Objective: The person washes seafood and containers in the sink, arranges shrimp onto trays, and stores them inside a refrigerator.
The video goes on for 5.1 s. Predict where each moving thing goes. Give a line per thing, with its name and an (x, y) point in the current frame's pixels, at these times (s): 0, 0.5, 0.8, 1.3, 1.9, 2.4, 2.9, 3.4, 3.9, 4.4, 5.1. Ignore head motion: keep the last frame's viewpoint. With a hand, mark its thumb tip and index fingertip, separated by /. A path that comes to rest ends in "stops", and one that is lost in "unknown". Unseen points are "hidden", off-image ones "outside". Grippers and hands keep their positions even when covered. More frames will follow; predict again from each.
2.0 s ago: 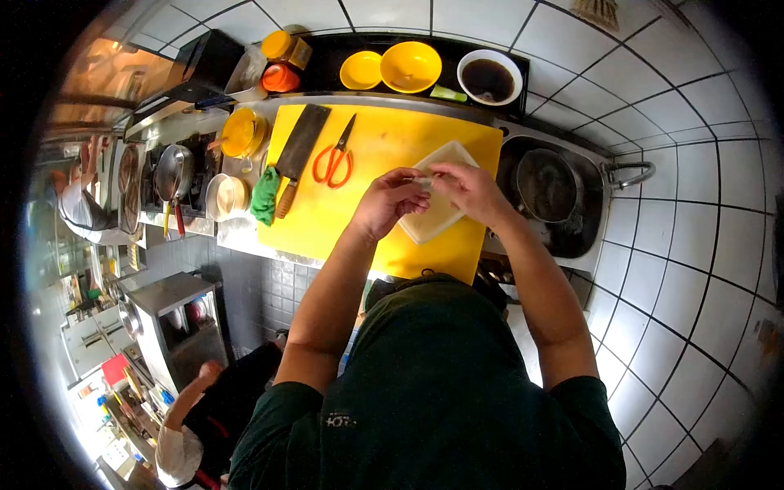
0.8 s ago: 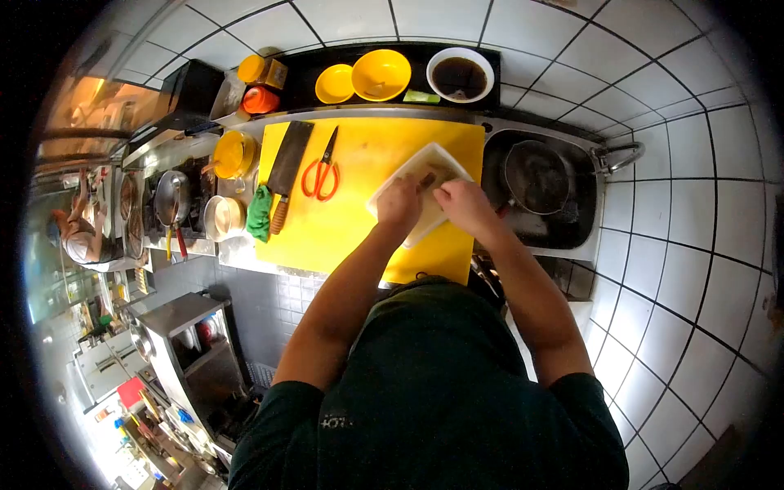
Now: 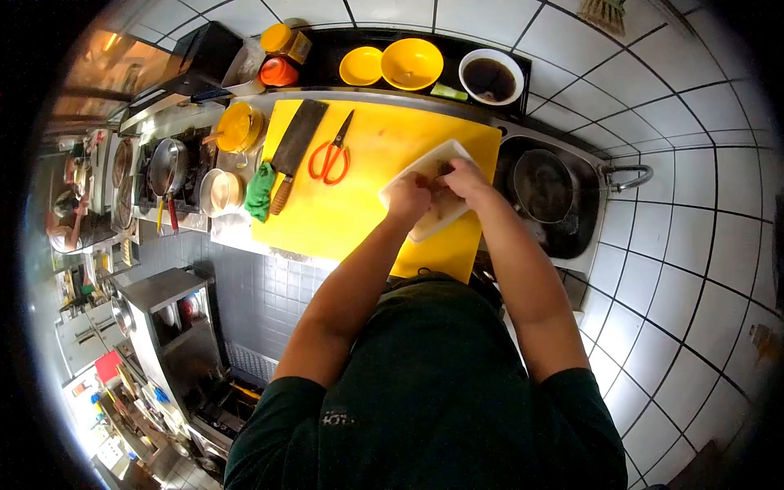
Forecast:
small handful of raw shrimp: (437, 185) (439, 181) (451, 175) (541, 169) hidden hidden hidden hidden hidden hidden hidden
small handful of raw shrimp: hidden hidden hidden hidden (442, 181) (436, 189) (436, 188) (438, 187) (441, 183) (446, 177) (553, 191)
left hand: (429, 192)/(427, 185) (421, 187)/(418, 190) (418, 206)/(413, 203) (442, 184)/(450, 175) (437, 185)/(433, 189) (436, 192)/(433, 192) (426, 180)/(431, 181) (428, 183)/(432, 183) (429, 181)/(428, 186) (420, 204)/(420, 202) (394, 207)/(372, 189)
right hand: (440, 178)/(442, 166) (439, 174)/(449, 166) (445, 174)/(453, 170) (555, 161)/(552, 158) (474, 175)/(476, 177) (438, 177)/(440, 174) (439, 171)/(437, 173) (439, 177)/(443, 170) (443, 177)/(448, 167) (441, 171)/(445, 167) (565, 184)/(561, 185)

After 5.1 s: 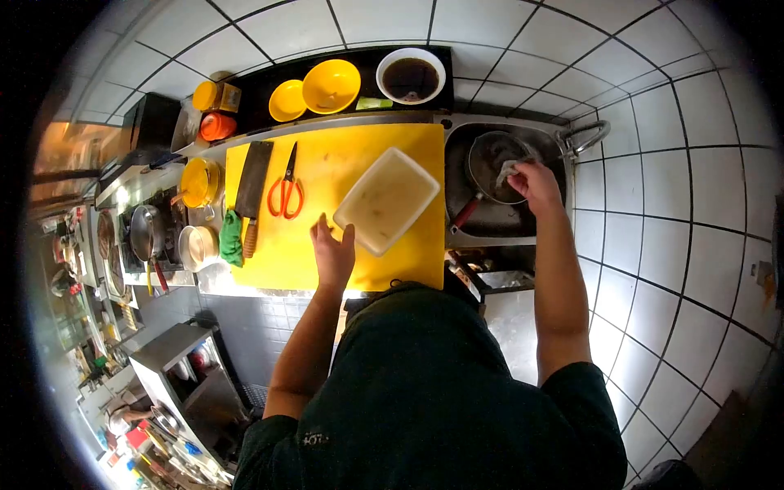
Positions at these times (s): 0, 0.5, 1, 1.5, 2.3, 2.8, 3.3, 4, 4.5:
white rectangular plastic container: (386, 201) (389, 203) (462, 200) (499, 189) (510, 186) (512, 207) (511, 170) (526, 175) (522, 175)
left hand: (348, 228)/(325, 215) (364, 236)/(363, 219) (427, 219)/(423, 196) (470, 193)/(463, 172) (477, 196)/(476, 162) (476, 210)/(505, 187) (496, 182)/(481, 171) (510, 187)/(506, 188) (504, 183)/(490, 178)
right hand: (518, 162)/(515, 164) (554, 147)/(550, 144) (549, 188)/(540, 190) (538, 213)/(527, 208) (522, 210)/(511, 203) (545, 223)/(524, 210) (562, 146)/(563, 146) (544, 153)/(539, 151) (584, 145)/(575, 144)

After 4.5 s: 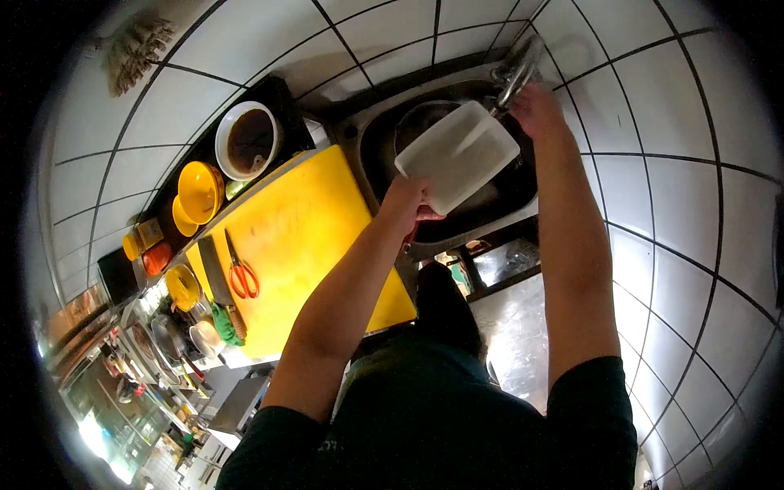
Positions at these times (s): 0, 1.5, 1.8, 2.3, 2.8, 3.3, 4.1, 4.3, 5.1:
white rectangular plastic container: (457, 156) (517, 175) (560, 211) (568, 230) (565, 227) hidden hidden hidden (438, 151)
metal saucepan with red handle: (424, 121) (424, 121) (444, 145) (446, 150) (449, 166) (363, 225) (305, 256) (313, 252) (313, 252)
pile of raw shrimp: hidden (438, 145) (443, 143) (444, 149) (450, 163) (363, 222) (296, 264) (320, 270) (321, 239)
left hand: (432, 181)/(422, 175) (433, 210)/(406, 187) (428, 178)/(417, 182) (430, 177)/(433, 181) (421, 208)/(425, 207) (340, 277)/(346, 272) (286, 293)/(266, 271) (302, 276)/(278, 243) (316, 252)/(308, 224)
right hand: (529, 78)/(517, 81) (517, 183)/(496, 170) (555, 216)/(537, 197) (572, 231)/(568, 215) (586, 238)/(597, 221) (519, 185)/(535, 168) (322, 253)/(284, 230) (324, 240)/(291, 214) (304, 256)/(307, 226)

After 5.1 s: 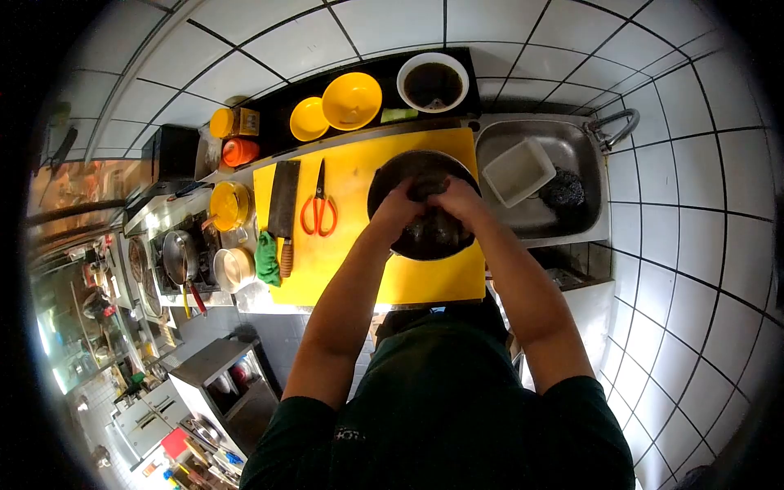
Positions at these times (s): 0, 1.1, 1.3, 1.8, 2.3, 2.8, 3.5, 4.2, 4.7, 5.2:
pile of raw shrimp: (426, 200) (405, 185) (400, 189) (414, 182) (536, 155) (517, 172) stops
left hand: (426, 207)/(422, 182) (405, 202)/(396, 167) (403, 203)/(395, 166) (429, 195)/(428, 141) (555, 161)/(563, 121) (468, 195)/(474, 162) (387, 271)/(376, 250) (386, 271)/(377, 251) (388, 268)/(380, 254) (408, 267)/(410, 275)
right hand: (426, 202)/(431, 180) (409, 201)/(414, 176) (409, 204)/(413, 177) (426, 201)/(434, 155) (544, 160)/(561, 138) (556, 190)/(562, 187) (595, 157)/(600, 147) (555, 156)/(544, 154) (549, 159)/(540, 162) (537, 173)/(526, 174)

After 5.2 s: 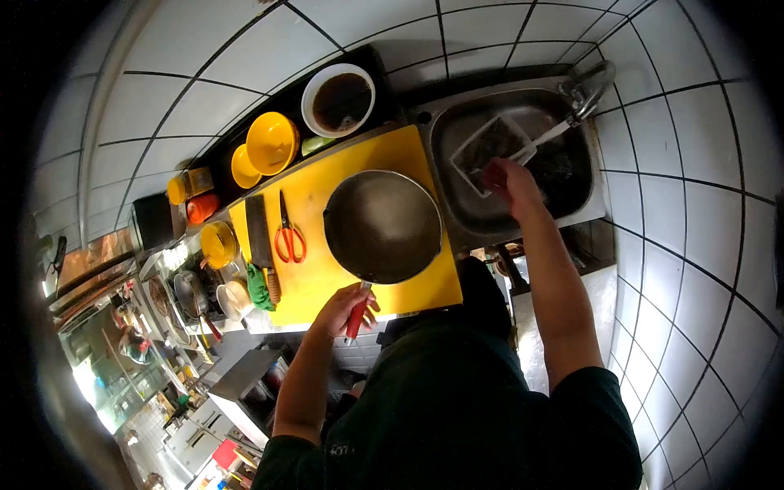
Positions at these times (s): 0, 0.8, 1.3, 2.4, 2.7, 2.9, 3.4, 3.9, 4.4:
metal saucepan with red handle: (382, 227) (415, 213) (495, 175) (518, 152) (540, 171) (551, 193) (502, 213) (376, 238) (455, 350)
left hand: (366, 290)/(373, 295) (394, 265)/(400, 270) (468, 219)/(465, 217) (497, 196)/(464, 167) (509, 217)/(484, 172) (508, 231)/(493, 181) (432, 244)/(442, 211) (329, 267)/(303, 236) (398, 353)/(402, 363)
right hand: (502, 159)/(491, 161) (535, 125)/(530, 125) (554, 139)/(549, 140) (543, 172)/(532, 161) (540, 172)/(531, 163) (548, 174)/(540, 166) (529, 208)/(534, 179) (483, 240)/(489, 200) (560, 355)/(583, 339)

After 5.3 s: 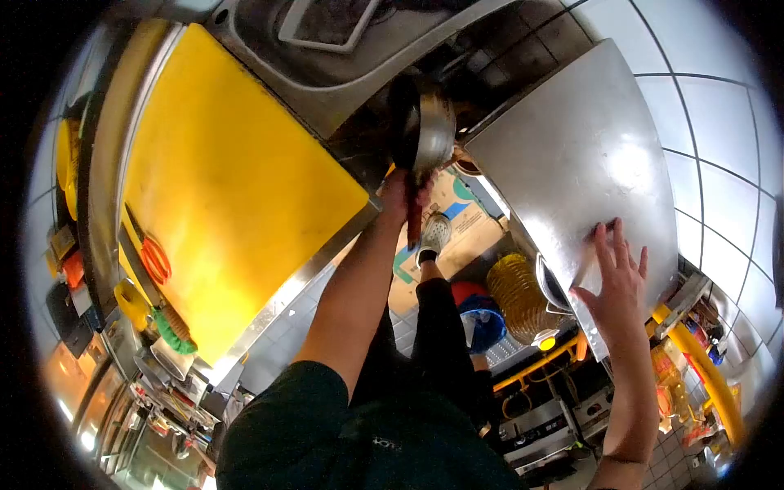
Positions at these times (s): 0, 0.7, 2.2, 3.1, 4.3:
white rectangular plastic container: (331, 18) (331, 18) (339, 6) outside hidden
metal saucepan with red handle: (421, 122) (411, 101) hidden hidden hidden
pile of raw shrimp: (331, 18) (331, 18) (341, 11) outside hidden
left hand: (407, 162)/(429, 174) (439, 166)/(417, 164) (159, 188)/(102, 148) outside unknown
right hand: (579, 294)/(602, 224) (576, 293)/(603, 218) (376, 18)/(385, 26) outside unknown

